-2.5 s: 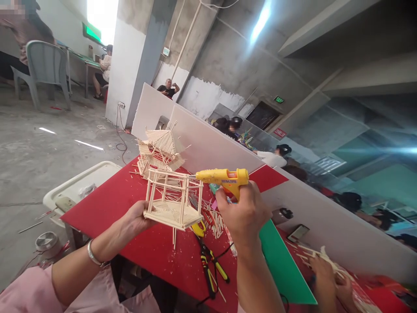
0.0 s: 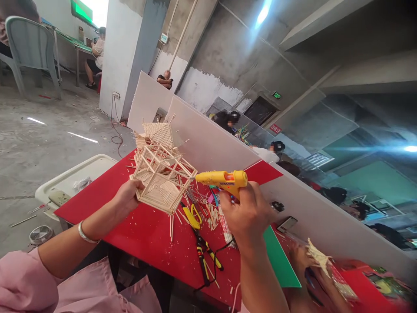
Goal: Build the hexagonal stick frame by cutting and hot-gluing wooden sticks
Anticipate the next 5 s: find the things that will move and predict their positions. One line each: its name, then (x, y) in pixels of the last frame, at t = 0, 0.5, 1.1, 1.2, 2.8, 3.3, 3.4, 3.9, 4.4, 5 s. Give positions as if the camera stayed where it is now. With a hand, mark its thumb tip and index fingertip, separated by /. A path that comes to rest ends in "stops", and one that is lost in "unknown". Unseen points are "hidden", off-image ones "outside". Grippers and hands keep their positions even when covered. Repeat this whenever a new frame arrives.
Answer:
hexagonal wooden stick frame: hidden (159, 173) (161, 174) (160, 173) hidden hidden hidden (158, 171) (160, 174) (162, 193)
yellow hot glue gun: (224, 180) (219, 181) (220, 175) (216, 175) (201, 181) (201, 182) (201, 186) (190, 214) (193, 232) (213, 226)
right hand: (231, 186)/(234, 186) (228, 186)/(229, 184) (214, 184)/(224, 184) (207, 186)/(222, 183) (206, 188)/(209, 185) (207, 189)/(211, 188) (205, 191)/(210, 188) (195, 213)/(196, 207) (195, 229)/(195, 222) (208, 236)/(206, 231)

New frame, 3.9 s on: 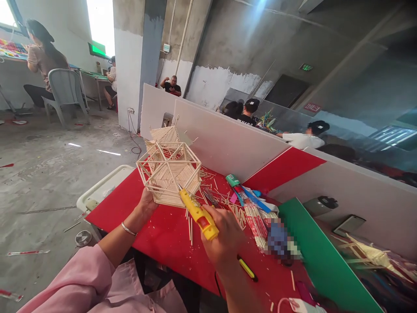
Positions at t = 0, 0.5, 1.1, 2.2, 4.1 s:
hexagonal wooden stick frame: (169, 174) (170, 177) (172, 196) (176, 197) hidden
yellow hot glue gun: (199, 215) (205, 234) (230, 228) (238, 215) (204, 181)
left hand: (161, 184)/(156, 184) (157, 188)/(157, 177) (158, 194)/(156, 182) (158, 192)/(160, 177) unknown
right hand: (205, 214)/(204, 207) (207, 231)/(206, 224) (224, 239)/(223, 233) (235, 226)/(241, 221) (204, 187)/(199, 191)

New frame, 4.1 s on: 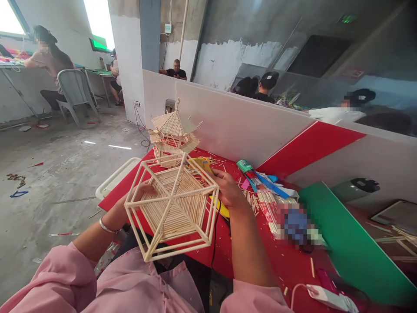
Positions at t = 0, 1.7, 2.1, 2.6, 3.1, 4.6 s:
hexagonal wooden stick frame: hidden (174, 193) (173, 194) (167, 177) (166, 175) (164, 173)
yellow hot glue gun: (205, 166) (232, 173) (226, 171) (215, 202) (220, 203) (208, 202)
right hand: (205, 172)/(201, 176) (234, 183)/(237, 176) (229, 181)/(232, 172) (221, 209)/(221, 197) (222, 213)/(224, 203) (205, 211)/(202, 211)

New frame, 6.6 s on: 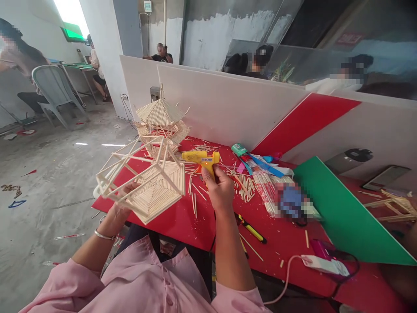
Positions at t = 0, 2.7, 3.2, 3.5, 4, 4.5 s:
hexagonal wooden stick frame: (145, 180) (160, 203) (170, 201) (167, 199) (168, 200) (162, 193)
yellow hot glue gun: (203, 160) (211, 171) (206, 167) (204, 176) (198, 160) (202, 181)
left hand: (141, 184)/(141, 179) (147, 192)/(153, 185) (153, 195)/(159, 187) (147, 192)/(156, 180) (147, 191)/(153, 181) (141, 188)/(146, 177)
right hand: (203, 167)/(202, 168) (215, 175)/(214, 177) (211, 176)/(211, 166) (211, 182)/(210, 171) (201, 171)/(203, 161) (207, 190)/(208, 184)

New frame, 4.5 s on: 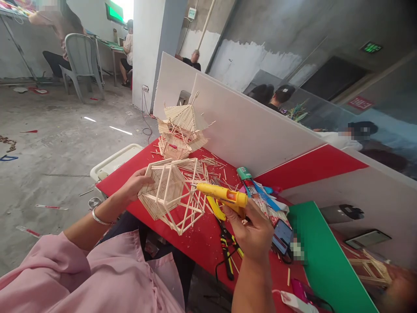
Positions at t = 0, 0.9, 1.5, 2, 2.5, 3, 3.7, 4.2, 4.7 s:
hexagonal wooden stick frame: (173, 194) (175, 192) (169, 184) (171, 189) (169, 189) (169, 187) (170, 176) (166, 169) hidden
yellow hot glue gun: (222, 195) (226, 181) (238, 179) (250, 183) (240, 189) (229, 182) (225, 184) (217, 188) (207, 209)
left hand: (155, 183)/(160, 173) (157, 183)/(159, 175) (151, 178)/(151, 174) (151, 179)/(151, 175) (152, 180)/(151, 176) (149, 179)/(144, 181) (146, 172)/(148, 165) (147, 169)/(146, 164) unknown
right hand: (225, 205)/(228, 199) (226, 190)/(230, 184) (240, 190)/(243, 183) (250, 195)/(253, 187) (246, 201)/(247, 194) (231, 194)/(234, 184) (230, 197)/(235, 188) (215, 199)/(219, 193) (201, 216)/(202, 212)

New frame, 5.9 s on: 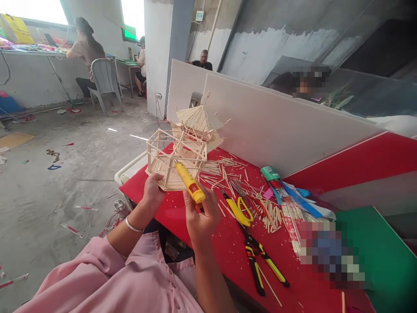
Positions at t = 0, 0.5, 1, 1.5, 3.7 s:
hexagonal wooden stick frame: (175, 160) (171, 160) (161, 155) (153, 151) hidden
yellow hot glue gun: (190, 183) (179, 185) (187, 186) (175, 202) (223, 218)
left hand: (164, 176)/(163, 165) (160, 175)/(158, 168) (152, 173)/(146, 163) (146, 171)/(138, 160) unknown
right hand: (188, 193)/(192, 185) (184, 196)/(187, 184) (190, 197)/(193, 184) (180, 209)/(182, 194) (223, 231)/(232, 218)

